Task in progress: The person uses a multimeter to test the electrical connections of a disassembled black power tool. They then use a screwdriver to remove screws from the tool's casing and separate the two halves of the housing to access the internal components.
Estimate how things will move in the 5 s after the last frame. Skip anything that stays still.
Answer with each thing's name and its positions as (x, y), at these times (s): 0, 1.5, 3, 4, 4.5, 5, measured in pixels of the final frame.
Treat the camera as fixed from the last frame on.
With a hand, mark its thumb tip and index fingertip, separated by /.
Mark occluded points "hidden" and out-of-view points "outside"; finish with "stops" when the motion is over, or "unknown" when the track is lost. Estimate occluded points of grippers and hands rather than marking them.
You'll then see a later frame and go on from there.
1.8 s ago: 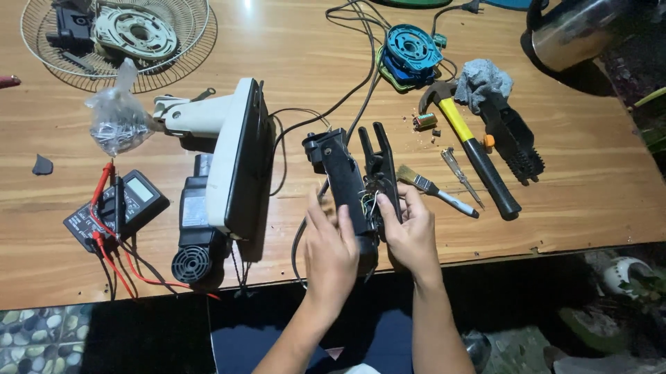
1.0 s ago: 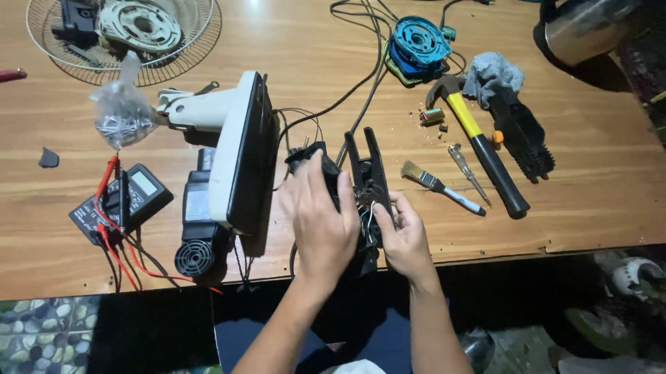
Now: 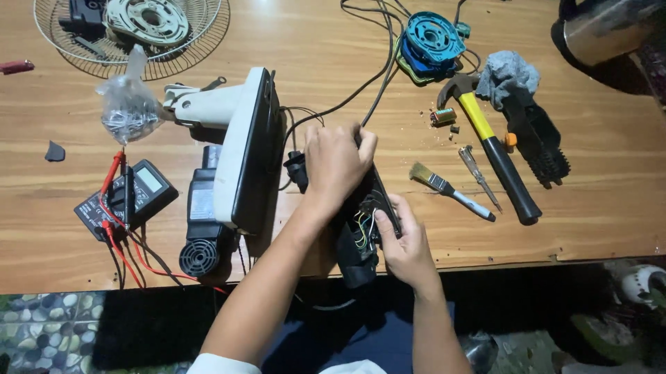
left hand: (363, 133)/(356, 146) (355, 139)/(336, 160) (343, 139)/(337, 160) (337, 138)/(335, 158) (343, 138)/(337, 162) (353, 131)/(345, 154)
right hand: (380, 212)/(371, 197) (380, 206)/(373, 195) (372, 217)/(374, 214) (374, 217)/(375, 213) (380, 218)/(379, 202) (378, 219)/(375, 207)

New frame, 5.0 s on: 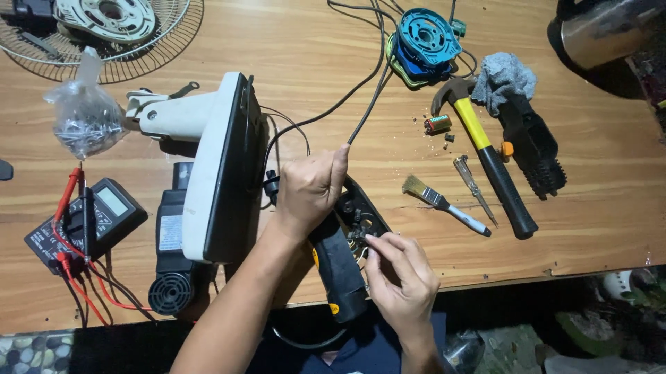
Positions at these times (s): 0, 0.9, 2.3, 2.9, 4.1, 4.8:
black power tool housing: (339, 247) (332, 246) (330, 250) (330, 249) (327, 250) (323, 249)
left hand: (344, 152)/(335, 176) (343, 164)/(341, 172) (356, 179)/(335, 194) (350, 167)/(335, 181) (343, 164)/(327, 186) (337, 166)/(326, 185)
right hand: (372, 248)/(369, 236) (364, 254)/(365, 248) (371, 250)/(370, 243) (371, 246)/(368, 238) (365, 238)/(361, 236) (362, 233)/(361, 231)

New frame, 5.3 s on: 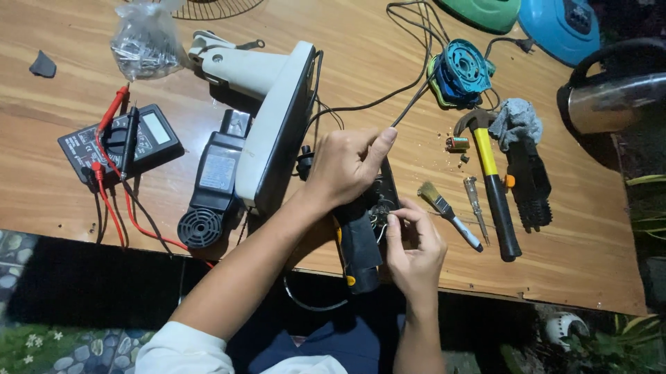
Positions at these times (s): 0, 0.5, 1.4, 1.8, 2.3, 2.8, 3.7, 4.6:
black power tool housing: (362, 219) (368, 217) (379, 219) (380, 221) (379, 219) (379, 219) (378, 216) (368, 222)
left hand: (393, 132)/(369, 161) (395, 199)/(361, 129) (392, 216)/(376, 174) (396, 218)/(375, 170) (391, 224)/(374, 177) (391, 225)/(370, 178) (399, 227)/(378, 177) (378, 230)/(361, 182)
right hand: (392, 217)/(393, 214) (398, 215)/(398, 212) (402, 215)/(399, 212) (403, 216)/(399, 211) (440, 233)/(445, 220) (439, 238)/(441, 229) (428, 224)/(426, 217) (447, 250)/(449, 245)

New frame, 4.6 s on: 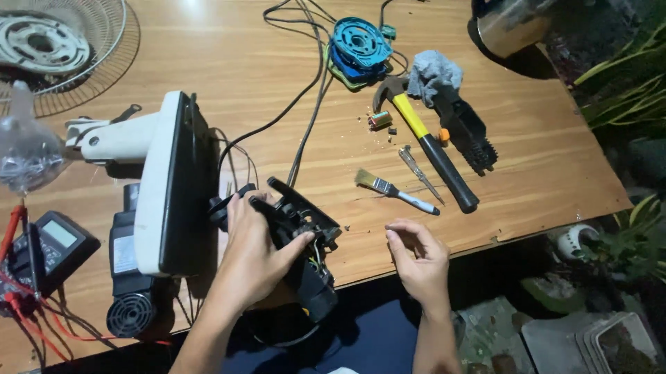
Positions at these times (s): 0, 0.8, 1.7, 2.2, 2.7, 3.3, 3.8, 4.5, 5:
black power tool housing: (296, 241) (297, 245) (298, 245) (298, 245) (292, 245) (291, 244) (293, 243) (287, 257) (283, 261)
small paintbrush with white handle: (396, 192) (396, 192) (408, 179) (413, 185) stops
left hand: (309, 245)/(275, 205) (308, 239)/(275, 211) (310, 238)/(279, 217) (311, 236)/(283, 209) (314, 239)/(277, 202) (320, 248)/(274, 197) (318, 251)/(279, 200) (314, 258)/(301, 228) (309, 258)/(289, 246)
right hand: (391, 233)/(390, 228) (361, 235)/(358, 217) (405, 183)/(407, 167) (354, 236)/(350, 219) (316, 246)/(313, 226) (321, 234)/(308, 229) (320, 230)/(317, 225) (319, 256)/(315, 251) (320, 254)/(315, 251)

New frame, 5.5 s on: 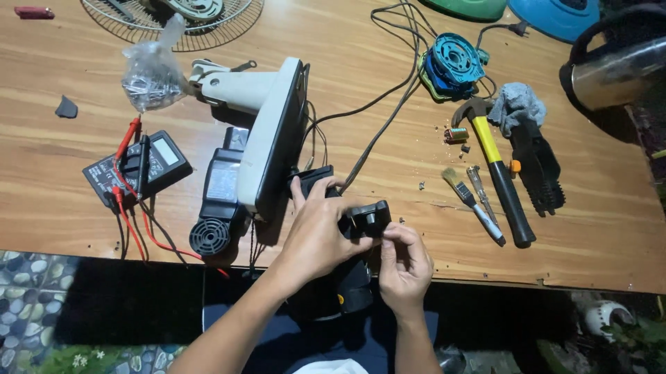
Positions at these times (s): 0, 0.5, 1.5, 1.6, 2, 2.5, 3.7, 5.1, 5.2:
black power tool housing: (352, 237) (351, 237) (354, 242) (353, 244) (356, 247) (353, 251) (343, 254) stops
left hand: (374, 243)/(373, 214) (375, 247)/(373, 216) (375, 254)/(365, 233) (377, 259)/(366, 235) (374, 208)/(363, 227) (360, 211)/(357, 232) (352, 232)/(346, 232) (365, 277)/(368, 246) (366, 273)/(368, 239)
right hand: (387, 240)/(384, 236) (385, 241)/(383, 236) (387, 240)/(385, 238) (389, 240)/(386, 238) (385, 239)/(384, 238) (384, 239)/(383, 240) (382, 255)/(380, 249) (375, 267)/(373, 261) (374, 267)/(373, 261)

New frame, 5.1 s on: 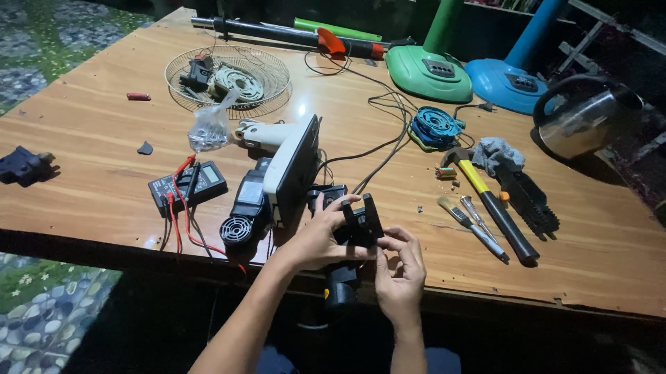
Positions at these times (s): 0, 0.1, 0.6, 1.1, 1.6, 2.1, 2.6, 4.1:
left hand: (369, 257)/(372, 235) (370, 253)/(372, 230) (372, 259)/(359, 226) (374, 260)/(364, 223) (376, 259)/(366, 221) (372, 266)/(365, 221) (374, 259)/(363, 226) (373, 257)/(368, 229)
right hand: (379, 249)/(376, 242) (378, 249)/(376, 242) (376, 252)/(373, 245) (421, 242)/(420, 230) (406, 237)/(400, 232) (407, 238)/(403, 231) (407, 238)/(402, 236) (370, 244)/(365, 240)

